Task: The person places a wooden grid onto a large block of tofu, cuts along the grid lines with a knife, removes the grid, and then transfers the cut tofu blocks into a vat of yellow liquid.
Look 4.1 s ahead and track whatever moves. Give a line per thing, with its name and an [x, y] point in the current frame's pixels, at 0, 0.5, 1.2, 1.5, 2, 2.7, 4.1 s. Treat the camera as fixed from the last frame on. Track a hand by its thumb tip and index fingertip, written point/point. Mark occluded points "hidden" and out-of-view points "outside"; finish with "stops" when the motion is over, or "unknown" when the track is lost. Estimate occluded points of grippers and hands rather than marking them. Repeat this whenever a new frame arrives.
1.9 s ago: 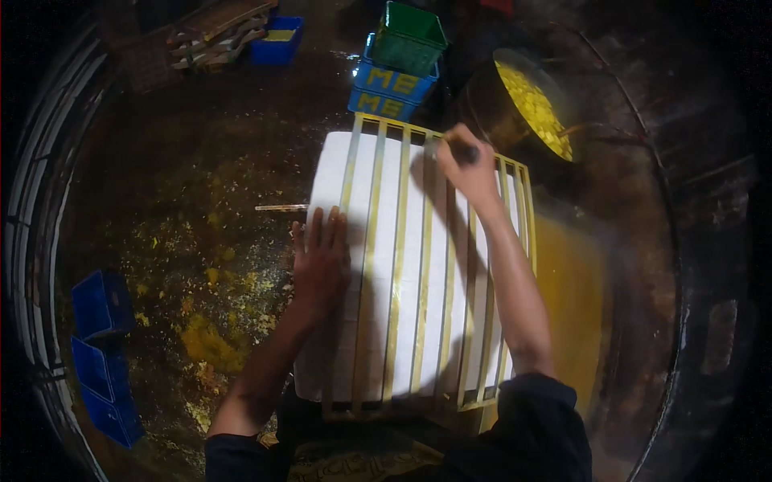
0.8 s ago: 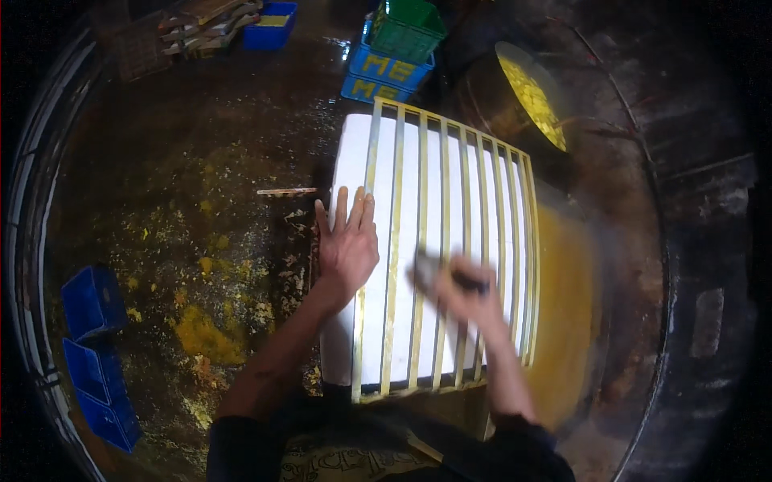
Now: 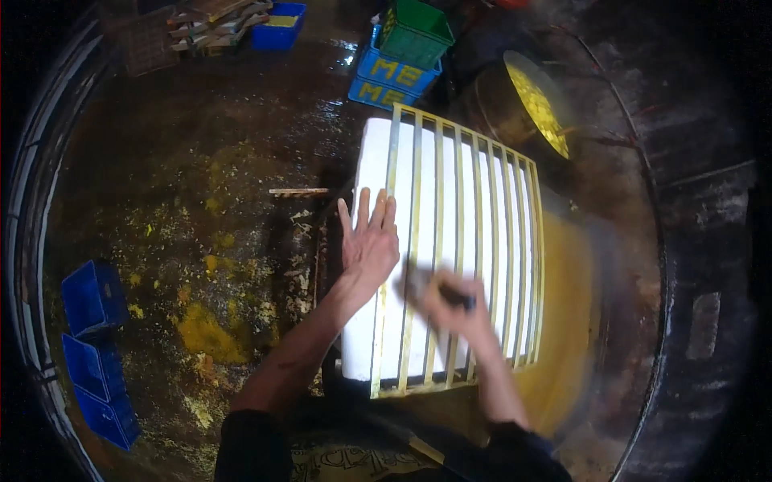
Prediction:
black-handled knife: [437, 287] [443, 114] [402, 408] [397, 429] hidden hidden hidden
slatted wooden grid: [466, 247] [478, 240] [468, 315] [468, 315] [488, 299] [537, 265] [320, 200]
left hand: [397, 228]/[393, 200] [414, 237]/[410, 207] [366, 392]/[320, 325] [366, 362]/[350, 295] [417, 285]/[429, 254] [481, 151]/[481, 155] [286, 202]/[306, 193]
right hand: [428, 285]/[432, 290] [435, 114]/[443, 112] [388, 404]/[398, 405] [384, 422]/[387, 415] [356, 384]/[361, 384] [366, 451]/[367, 440] [358, 364]/[368, 378]

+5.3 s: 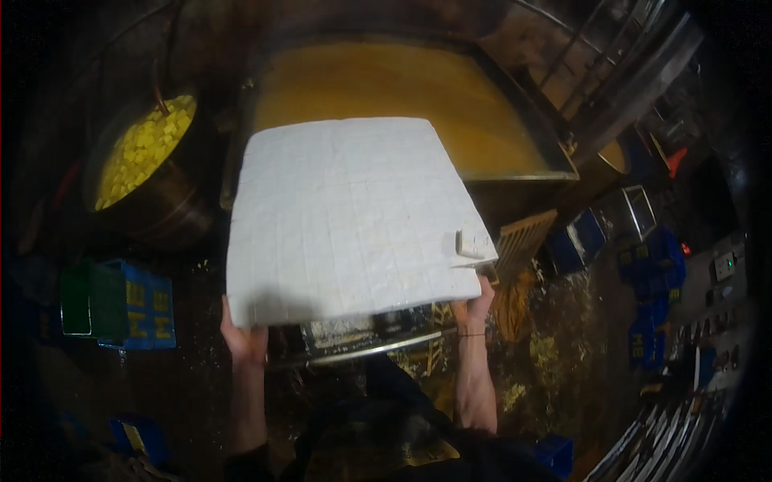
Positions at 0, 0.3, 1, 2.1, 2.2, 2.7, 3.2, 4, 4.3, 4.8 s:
white tofu slab: [352, 217] [358, 168] [380, 152] hidden hidden hidden hidden hidden hidden hidden
brown wooden board: hidden [374, 201] [385, 137] [305, 84] [299, 76] [364, 54] [308, 306] [410, 453] outside hidden
left hand: [227, 302]/[246, 284] [239, 219]/[254, 207] [263, 212]/[246, 209] [278, 308]/[250, 299] [272, 302]/[244, 293] [310, 192]/[274, 175] [322, 253]/[375, 222] [390, 446]/[366, 440] outside outside
right hand: [479, 276]/[468, 267] [466, 206]/[459, 196] [462, 143]/[457, 132] [312, 114]/[314, 91] [303, 110]/[303, 86] [379, 46]/[367, 22] [436, 366]/[382, 353] [475, 278]/[479, 274] [412, 353]/[394, 329] outside

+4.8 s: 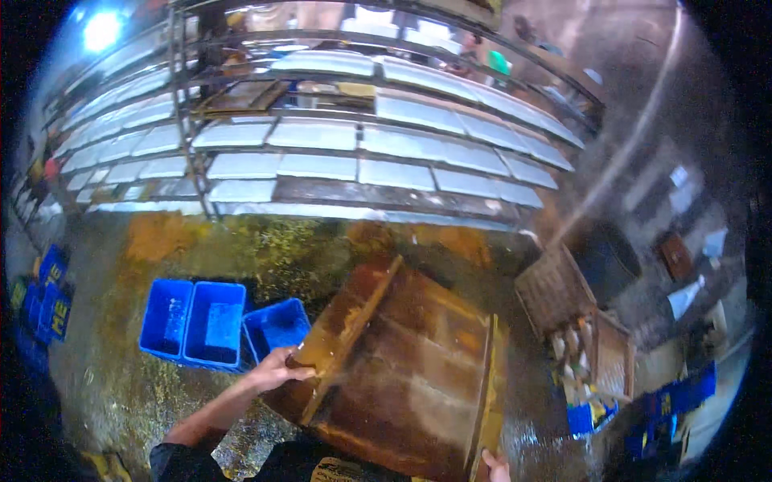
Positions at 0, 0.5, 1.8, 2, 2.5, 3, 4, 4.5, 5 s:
brown wooden board: [398, 368] [310, 165] [240, 83] [245, 76] [245, 76] hidden hidden hidden hidden
white tofu slab: [420, 112] [420, 112] [420, 112] [420, 112] [316, 56] [318, 54] [307, 120] [327, 241] [376, 419]
left hand: [313, 375]/[318, 359] [241, 237]/[236, 232] [193, 119]/[189, 123] [233, 152]/[230, 154] [284, 58]/[281, 55] [279, 61]/[278, 59] [250, 107]/[236, 114] [374, 270]/[344, 314] [542, 427]/[518, 475]
right hand: [486, 449]/[492, 442] [404, 229]/[403, 225] [273, 115]/[281, 114] [307, 88]/[312, 88] [334, 62]/[343, 61] [368, 60]/[374, 63] [348, 72]/[342, 78] [305, 128]/[302, 141] [219, 297]/[234, 319]

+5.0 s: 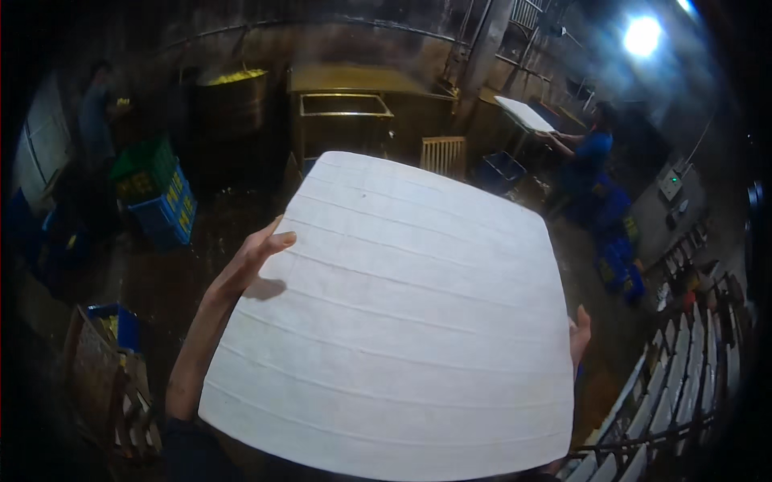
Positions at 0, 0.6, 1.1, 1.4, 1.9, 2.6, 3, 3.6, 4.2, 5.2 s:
black-handled knife: hidden hidden hidden hidden hidden [341, 127] [293, 122] [329, 121] [375, 131] [368, 97]
white tofu slab: [392, 316] [353, 175] [336, 136] [325, 137] [328, 118] stops
left hand: [297, 244]/[301, 216] [272, 119]/[262, 125] [287, 103]/[279, 106] [286, 104]/[280, 106] [265, 122]/[253, 123] [272, 133]/[266, 137] [280, 129]/[271, 130] [301, 119]/[299, 123] [355, 136]/[360, 137] [356, 96]/[353, 91]
right hand: [569, 310]/[549, 311] [458, 138]/[455, 137] [386, 105]/[381, 112] [378, 112]/[373, 116] [383, 124]/[384, 127] [347, 128]/[342, 126] [294, 123]/[295, 121] [333, 122]/[333, 120] [381, 132]/[379, 132] [369, 99]/[369, 101]

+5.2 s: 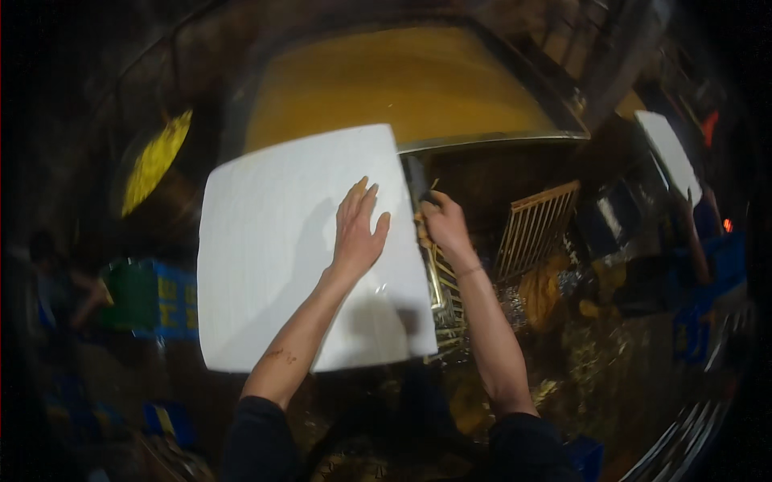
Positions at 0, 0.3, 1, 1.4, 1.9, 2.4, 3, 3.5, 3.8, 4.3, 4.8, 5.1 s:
black-handled knife: [420, 186] [396, 152] [405, 195] [423, 282] [437, 346] [371, 438] [293, 367] [204, 224] [209, 197] [206, 276] [232, 388] [259, 445]
white tofu slab: [311, 251] [311, 251] [311, 251] [311, 251] [311, 251] [311, 251] [300, 262] stops
thin strip of tofu trimming: hidden hidden hidden hidden [452, 309] [272, 402] hidden hidden hidden hidden hidden hidden
left hand: [381, 215]/[371, 189] [380, 192]/[374, 172] [402, 164]/[391, 159] [417, 250]/[409, 245] [439, 337]/[429, 325] [276, 393]/[284, 392] [214, 328]/[234, 323] [219, 221]/[224, 209] [236, 195]/[237, 177] [216, 229]/[219, 228] [230, 343]/[251, 344] [291, 388]/[301, 400]
right hand: [424, 203]/[424, 196] [399, 169]/[402, 167] [410, 210]/[414, 197] [426, 306]/[434, 285] [442, 366]/[449, 343] [381, 466]/[386, 447] [298, 409]/[303, 391] [201, 232]/[207, 228] [209, 211]/[212, 205] [203, 293]/[204, 286] [233, 400]/[234, 391] [262, 463]/[267, 460]

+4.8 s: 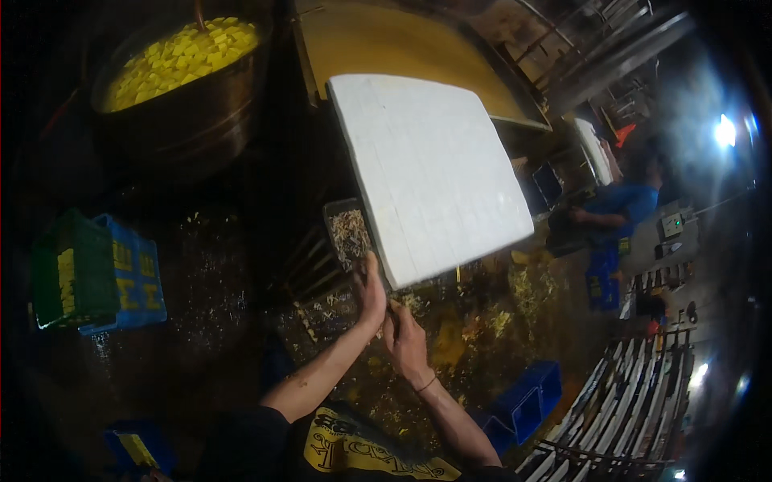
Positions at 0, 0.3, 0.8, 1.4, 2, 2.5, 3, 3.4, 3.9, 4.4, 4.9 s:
black-handled knife: [390, 308] [418, 372] [498, 340] [501, 319] [566, 223] [530, 203] [521, 196] [515, 201] [518, 208] [551, 205] [552, 234]
slatted wooden grid with wrapped end: hidden hidden [339, 319] [450, 327] [449, 221] [429, 176] [419, 172] [415, 176] [423, 173] stops
left hand: [370, 257]/[374, 260] [390, 312]/[402, 322] [352, 324]/[351, 321] [469, 334]/[471, 324] [412, 318]/[407, 320] [386, 219]/[369, 211] [387, 217]/[372, 207] [385, 292]/[370, 294] [410, 291]/[401, 287] [429, 288]/[410, 287] [523, 232]/[515, 229]
right hand: [392, 324]/[395, 310] [430, 390]/[429, 386] [496, 357]/[496, 353] [496, 325]/[498, 314] [559, 245]/[552, 247] [525, 222]/[523, 217] [519, 216]/[516, 213] [508, 220]/[505, 211] [512, 220]/[508, 210] [540, 225]/[542, 211] [557, 230]/[548, 225]

